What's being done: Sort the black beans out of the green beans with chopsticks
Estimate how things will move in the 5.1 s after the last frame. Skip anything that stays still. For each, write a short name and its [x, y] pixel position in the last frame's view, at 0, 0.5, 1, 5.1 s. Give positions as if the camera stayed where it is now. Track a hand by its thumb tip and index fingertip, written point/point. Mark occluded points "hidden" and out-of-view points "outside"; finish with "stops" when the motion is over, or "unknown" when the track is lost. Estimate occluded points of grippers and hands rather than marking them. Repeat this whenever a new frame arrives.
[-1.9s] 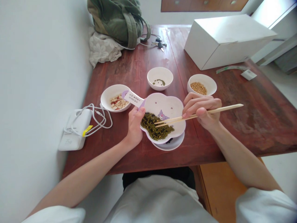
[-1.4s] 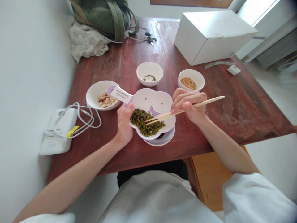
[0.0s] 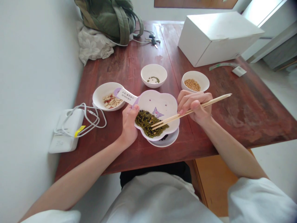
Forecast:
right hand: [193, 104]/[179, 116] [187, 114]/[176, 120] [187, 113]/[175, 120] [188, 118]/[174, 122]

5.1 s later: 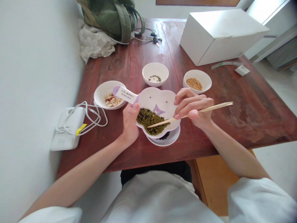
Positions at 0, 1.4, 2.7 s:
pair of wooden chopsticks: [190, 115] [190, 114] [195, 108]
right hand: [190, 117]/[176, 121] [194, 112]/[178, 121] [206, 95]/[185, 112]

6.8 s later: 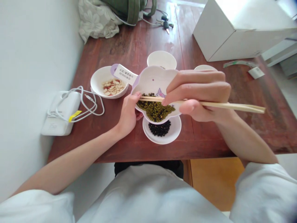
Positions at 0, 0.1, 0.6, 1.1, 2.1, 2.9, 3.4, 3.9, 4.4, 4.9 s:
pair of wooden chopsticks: [201, 104] [200, 111] [220, 88] [213, 88] [209, 83] [213, 86] [210, 83] [215, 74] [211, 76] [204, 79]
left hand: [141, 89]/[140, 105] [141, 89]/[139, 106] [137, 89]/[137, 103] [132, 91]/[142, 105] [135, 90]/[143, 106] stops
right hand: [180, 112]/[166, 113] [175, 120]/[167, 117] [192, 90]/[177, 101] [177, 109]/[179, 103] [183, 101]/[179, 98] [187, 108]/[181, 104] [189, 107]/[182, 102] [195, 94]/[190, 95] [190, 98]/[184, 93] [186, 100]/[178, 95]

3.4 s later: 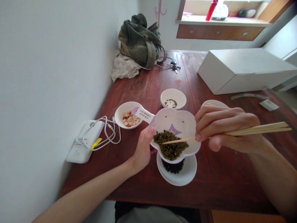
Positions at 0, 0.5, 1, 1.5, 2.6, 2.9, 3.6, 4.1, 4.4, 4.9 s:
pair of wooden chopsticks: [226, 135] [230, 128] [226, 128] [220, 131] [221, 131] [224, 134] [238, 147] [232, 151] stops
left hand: [154, 126]/[160, 135] [154, 126]/[158, 138] [155, 126]/[154, 140] [156, 126]/[157, 139] [155, 127]/[157, 139] [154, 127]/[152, 140] [155, 128]/[167, 133] [155, 127]/[163, 138] [156, 127]/[163, 137] [156, 127]/[158, 142]
right hand: [210, 156]/[201, 146] [213, 144]/[208, 141] [209, 146]/[202, 139] [204, 147]/[196, 139] [215, 151]/[201, 139] [228, 149]/[209, 141] outside/[234, 147] [281, 158]/[226, 154] [265, 161]/[220, 156] [270, 160]/[223, 157]

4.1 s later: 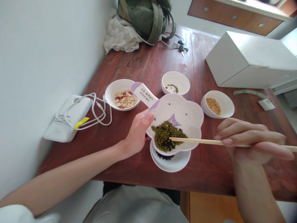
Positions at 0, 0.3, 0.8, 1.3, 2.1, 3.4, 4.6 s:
pair of wooden chopsticks: [234, 144] [233, 145] [233, 146] [233, 145] [221, 144] [229, 144] [228, 144]
left hand: [152, 110]/[159, 124] [153, 111]/[160, 123] [154, 110]/[153, 128] [155, 111]/[153, 128] [155, 112]/[153, 129] [155, 112]/[159, 124] [154, 113]/[162, 123]
right hand: [291, 156]/[227, 146] [271, 157]/[220, 148] [278, 157]/[222, 149] [286, 151]/[221, 149] [264, 149]/[213, 147] [265, 148]/[218, 148] [260, 151]/[218, 150]

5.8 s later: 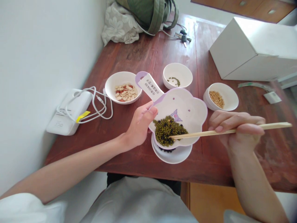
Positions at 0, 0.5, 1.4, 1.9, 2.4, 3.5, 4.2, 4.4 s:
pair of wooden chopsticks: [231, 131] [225, 131] [224, 132] [229, 121] [232, 129] [231, 131] [226, 132] [222, 131]
left hand: [156, 105]/[163, 116] [156, 105]/[162, 117] [155, 105]/[166, 112] [154, 106]/[163, 116] [156, 109]/[167, 114] stops
right hand: [260, 131]/[216, 135] [254, 132]/[215, 135] [262, 131]/[217, 136] [287, 107]/[224, 124] [280, 112]/[226, 134] [273, 114]/[223, 134] [260, 116]/[218, 134] [255, 115]/[214, 134]

